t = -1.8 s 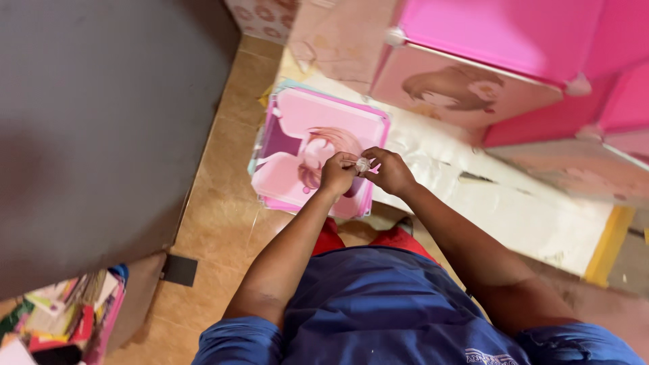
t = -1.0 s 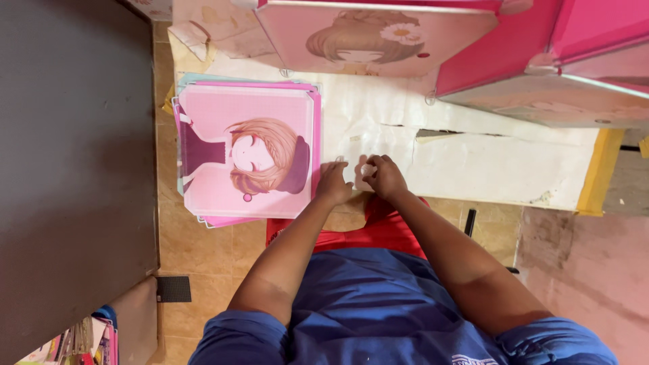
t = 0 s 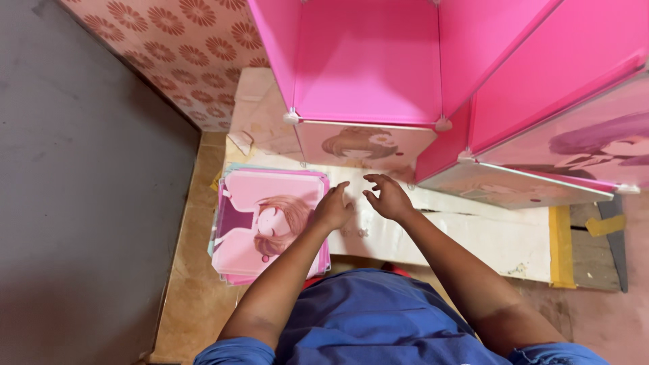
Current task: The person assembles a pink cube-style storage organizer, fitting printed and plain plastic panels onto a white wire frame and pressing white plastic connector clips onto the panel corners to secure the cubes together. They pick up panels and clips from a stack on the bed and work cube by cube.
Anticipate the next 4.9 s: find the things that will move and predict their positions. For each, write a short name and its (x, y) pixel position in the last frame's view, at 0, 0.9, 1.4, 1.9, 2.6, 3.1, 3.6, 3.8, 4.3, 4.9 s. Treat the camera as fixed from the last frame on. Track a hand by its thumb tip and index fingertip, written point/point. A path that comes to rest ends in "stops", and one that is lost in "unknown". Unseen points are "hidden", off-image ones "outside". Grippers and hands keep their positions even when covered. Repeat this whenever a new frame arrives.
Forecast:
plain pink plastic panel: hidden outside outside outside outside outside outside outside (413, 27) (337, 119)
left hand: (353, 204)/(347, 179) outside outside outside outside outside outside (524, 13)/outside (382, 102)/(408, 77) (223, 181)/(214, 165)
right hand: (363, 193)/(365, 176) (372, 12)/outside outside outside outside outside outside outside (450, 51)/(556, 1) (391, 98)/(420, 51)

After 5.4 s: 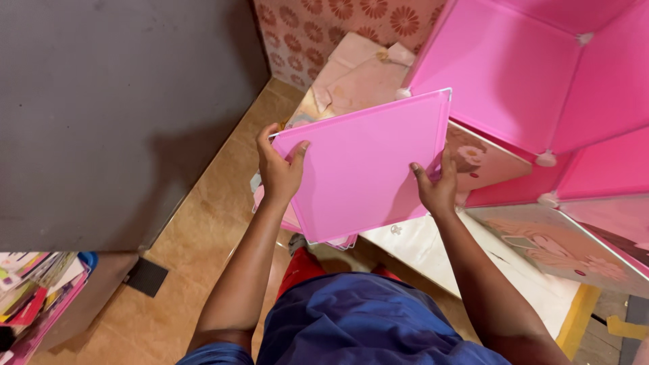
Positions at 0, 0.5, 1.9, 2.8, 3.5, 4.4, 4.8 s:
plain pink plastic panel: (363, 167) (334, 205) (326, 188) stops
plain pink plastic panel: (431, 41) (431, 41) (431, 41) (431, 41) outside outside outside
left hand: (307, 142)/(273, 124) (291, 173)/(279, 172) (301, 177)/(292, 161) (423, 93)/(404, 82) (406, 84)/(388, 82) (405, 81)/(395, 81) (411, 69)/(399, 77)
right hand: (413, 164)/(446, 138) (353, 182)/(377, 149) (361, 200)/(373, 188) (531, 147)/(588, 144) (506, 147)/(544, 161) (479, 135)/(502, 130) (407, 121)/(437, 61)

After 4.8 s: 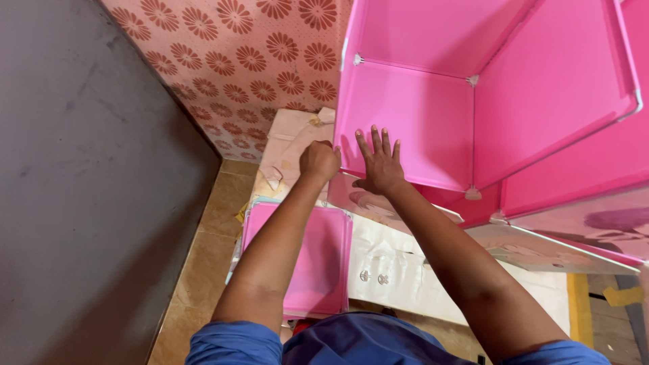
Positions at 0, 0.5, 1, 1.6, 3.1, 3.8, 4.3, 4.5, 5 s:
plain pink plastic panel: (350, 66) (349, 63) (344, 67) (340, 76) (347, 61) (350, 57) (331, 61) (318, 70) (272, 146)
left hand: (340, 146)/(333, 153) (343, 149)/(334, 156) (334, 157)/(332, 152) (334, 152)/(330, 158) outside outside outside outside (278, 25)/(279, 5)
right hand: (355, 188)/(359, 132) (338, 183)/(353, 139) (327, 177)/(339, 136) (332, 169)/(339, 131) outside outside outside outside (347, 130)/(380, 95)

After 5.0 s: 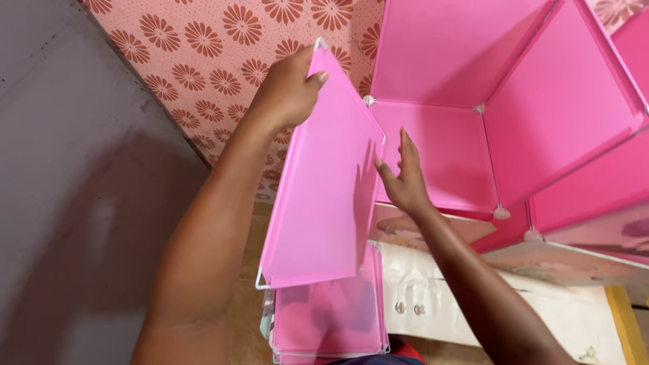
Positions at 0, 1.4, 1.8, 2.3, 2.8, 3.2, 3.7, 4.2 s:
plain pink plastic panel: (324, 182) (328, 306) (329, 298) stops
plain pink plastic panel: (558, 112) (558, 112) (558, 112) (558, 112) (558, 112) (558, 112) (524, 141) (519, 141)
left hand: (322, 78)/(320, 61) (298, 293)/(265, 263) (303, 299)/(285, 266) (333, 313)/(320, 281) (418, 273)/(414, 242) (492, 221)/(485, 196) stops
right hand: (378, 162)/(406, 129) (379, 308)/(390, 285) (373, 321)/(383, 299) (385, 323)/(391, 305) (473, 260)/(486, 242) (504, 211)/(516, 189) (490, 192)/(492, 200) (495, 186)/(493, 196)

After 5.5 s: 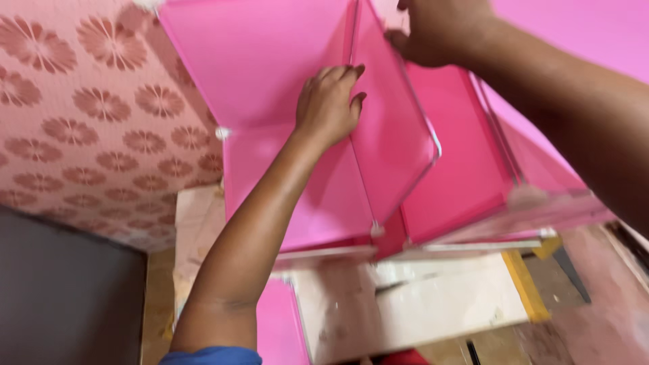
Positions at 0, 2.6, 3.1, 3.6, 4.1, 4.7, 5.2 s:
plain pink plastic panel: (390, 127) hidden hidden (399, 133) (400, 149) (393, 135) (394, 130)

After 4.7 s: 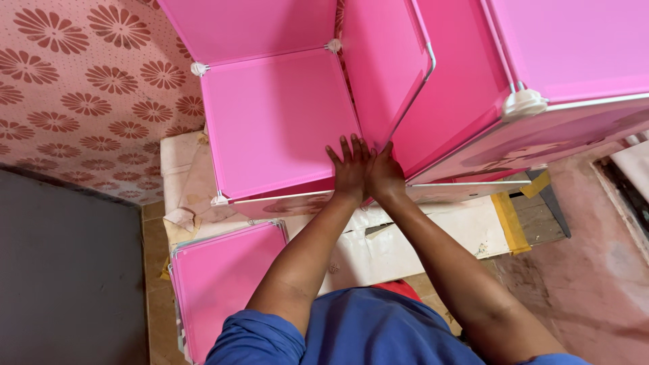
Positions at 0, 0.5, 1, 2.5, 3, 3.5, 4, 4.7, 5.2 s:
plain pink plastic panel: (383, 66) (384, 58) (404, 75) (216, 307) (211, 297) (228, 297) (231, 294) (236, 292) (236, 292)
left hand: (375, 166)/(366, 137) (368, 162)/(368, 136) (372, 174)/(359, 141) outside/(220, 324) (201, 359)/(203, 347) (201, 353)/(204, 344) (199, 349)/(190, 343) (250, 323)/(219, 317) (316, 270)/(284, 250)
right hand: (370, 150)/(389, 143) (364, 144)/(379, 132) (374, 165)/(380, 173) (313, 274)/(290, 273) (296, 288)/(270, 291) (298, 315)/(272, 314) (289, 332)/(271, 325) (326, 299)/(316, 286) (364, 230)/(359, 209)

